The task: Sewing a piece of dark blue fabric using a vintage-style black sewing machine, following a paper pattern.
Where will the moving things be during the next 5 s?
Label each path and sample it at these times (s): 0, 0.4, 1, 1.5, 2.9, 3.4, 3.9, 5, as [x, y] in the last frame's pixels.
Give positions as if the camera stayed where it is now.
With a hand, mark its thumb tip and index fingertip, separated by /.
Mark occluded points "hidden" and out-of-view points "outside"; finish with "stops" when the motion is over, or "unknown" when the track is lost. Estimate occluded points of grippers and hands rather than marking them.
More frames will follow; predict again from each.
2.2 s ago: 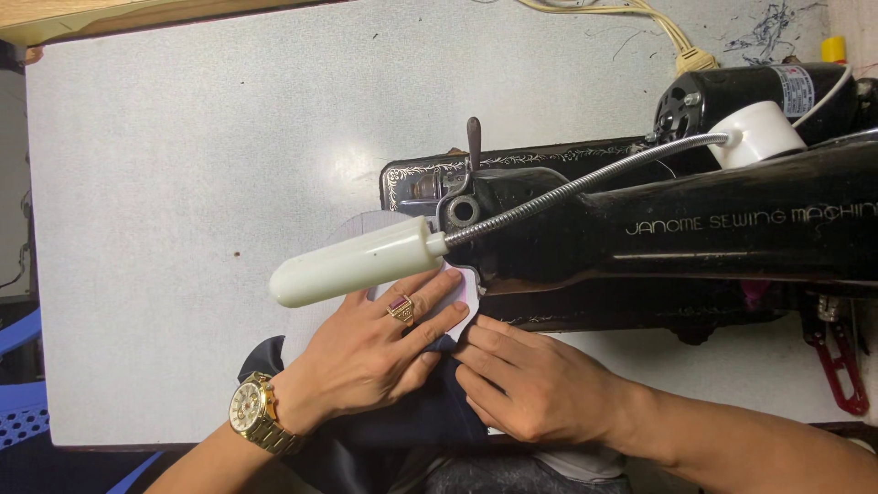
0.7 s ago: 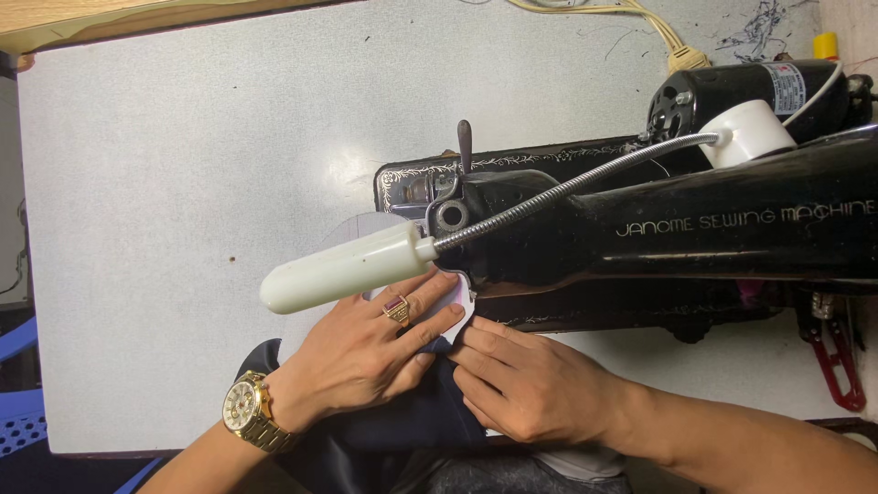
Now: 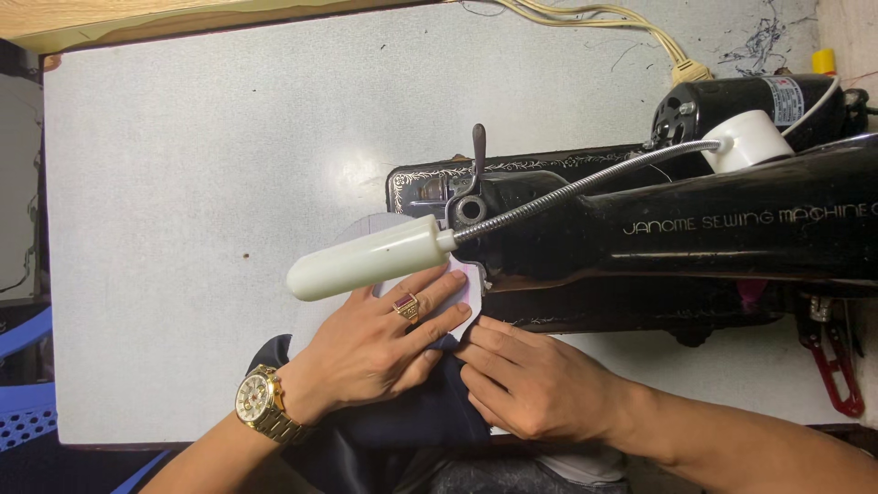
dark blue fabric: [398, 423] [400, 422] [390, 429] [392, 425] [388, 422] [387, 421] [391, 422] [387, 439]
white paper pattern: [359, 291] [364, 289] [374, 290] [373, 283] stops
right hand: [468, 378]/[476, 373] [467, 380]/[480, 377] [455, 362]/[476, 325] [472, 347]/[478, 303] unknown

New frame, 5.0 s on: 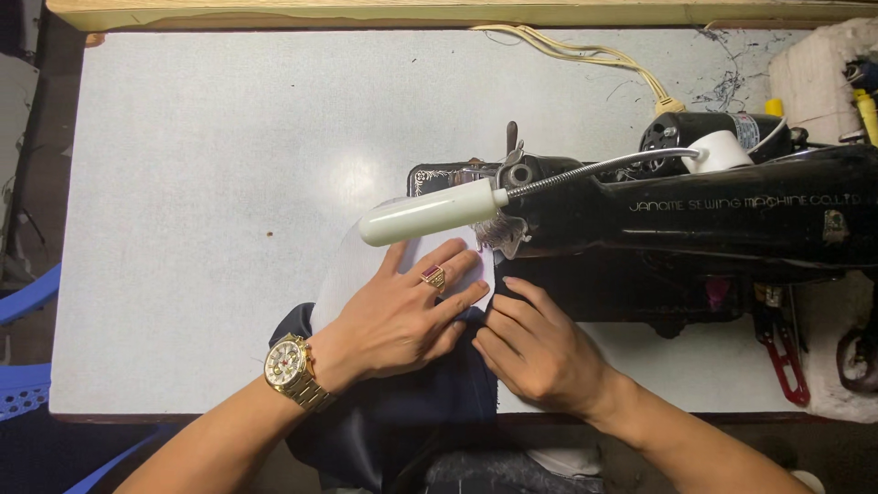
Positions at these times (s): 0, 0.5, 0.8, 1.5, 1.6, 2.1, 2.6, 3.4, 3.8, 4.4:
right hand: [475, 337]/[492, 340] [478, 334]/[493, 335] [515, 258]/[520, 269] [539, 198]/[515, 218] [611, 248]/[574, 259] [799, 297]/[720, 291] [795, 295]/[721, 290] [511, 257]/[517, 252] [823, 308]/[753, 299] [797, 292]/[719, 287]

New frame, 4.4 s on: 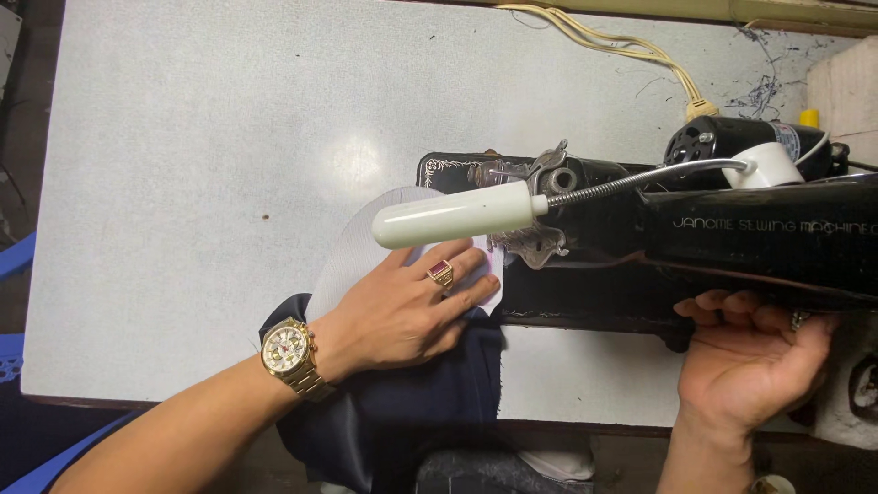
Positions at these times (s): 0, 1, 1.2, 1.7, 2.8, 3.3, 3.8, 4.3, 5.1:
right hand: [830, 318]/[743, 305] [819, 308]/[727, 296] [819, 309]/[734, 305] [813, 308]/[730, 298] [820, 311]/[731, 305] [841, 319]/[734, 303] [832, 320]/[739, 311] [821, 315]/[738, 305] outside/[798, 325]

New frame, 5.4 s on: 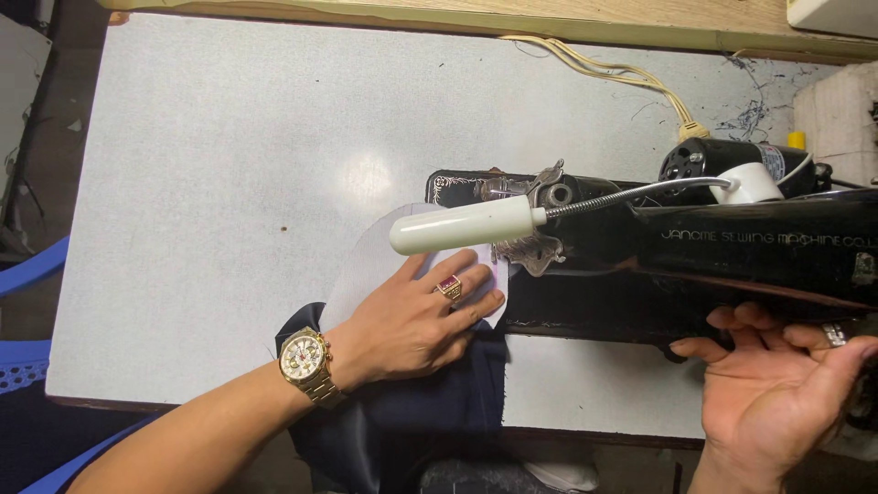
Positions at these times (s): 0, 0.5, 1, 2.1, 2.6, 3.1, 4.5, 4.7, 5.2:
white paper pattern: [409, 265] [410, 262] [408, 261] [411, 256] [408, 247] [408, 244] [415, 265] [415, 254] [417, 249]
left hand: [471, 335]/[500, 294] [471, 338]/[500, 298] [471, 334]/[498, 295] [470, 316]/[498, 280] [464, 309]/[499, 276] [464, 306]/[501, 274] [470, 334]/[475, 324] [466, 317]/[466, 311] [482, 375]/[482, 295]
right hand: [871, 353]/[786, 337] [819, 335]/[751, 328] [815, 336]/[750, 339] outside/[855, 382] unknown

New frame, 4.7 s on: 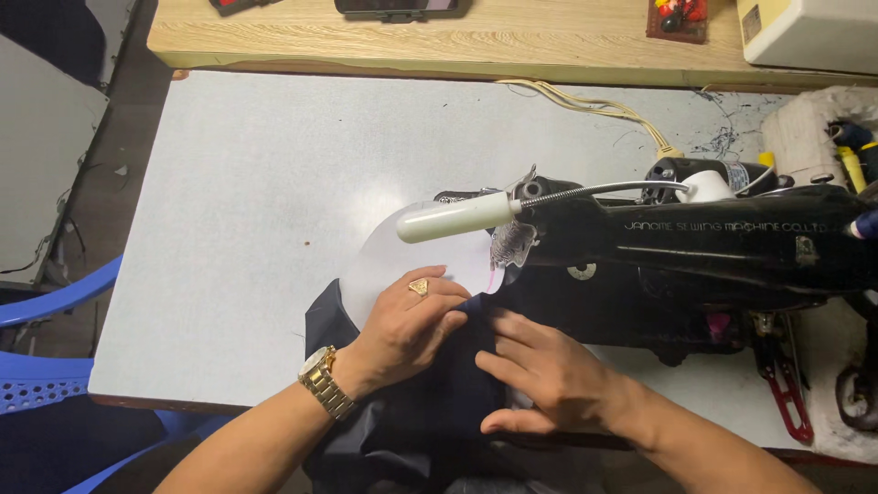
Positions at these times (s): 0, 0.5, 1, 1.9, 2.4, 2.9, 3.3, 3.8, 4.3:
left hand: [464, 312]/[464, 308] [478, 364]/[479, 295] [483, 372]/[483, 306] [483, 380]/[490, 301] [480, 353]/[490, 305] [489, 357]/[495, 308] stops
right hand: [478, 426]/[477, 365] [479, 441]/[457, 356] [484, 420]/[482, 372] [479, 415]/[484, 378] [477, 386]/[495, 364] [480, 395]/[503, 373] [477, 392]/[496, 370] [473, 402]/[494, 375] [473, 404]/[493, 377]

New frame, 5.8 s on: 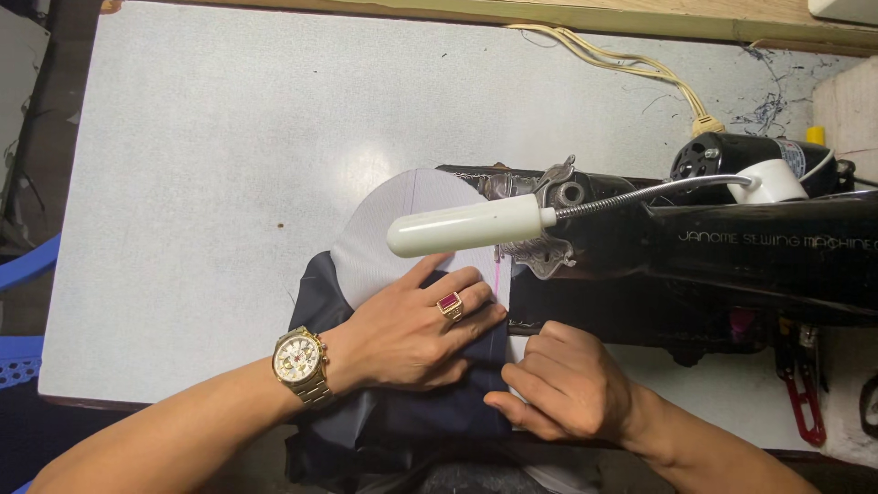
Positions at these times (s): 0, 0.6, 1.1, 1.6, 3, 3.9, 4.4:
dark blue fabric: [405, 395] [407, 382] [406, 374] [406, 373] [387, 399] [408, 347] [415, 346]
white paper pattern: [417, 240] [419, 218] [418, 209] [421, 206] [380, 254] [400, 203] [405, 204]
red-handled thread snips: [804, 398] [804, 398] [804, 398] [804, 398] [477, 367] [491, 178] [500, 181]
left hand: [468, 359]/[501, 306] [471, 339]/[502, 287] [470, 324]/[504, 278] [470, 319]/[505, 274] [470, 454]/[496, 412] [444, 190]/[453, 168] [452, 188]/[457, 177]
right hand: [487, 395]/[509, 377] [487, 390]/[511, 374] [492, 387]/[514, 369] [521, 368]/[538, 357] [566, 438]/[555, 417] [512, 230]/[518, 177] [514, 189]/[518, 158]

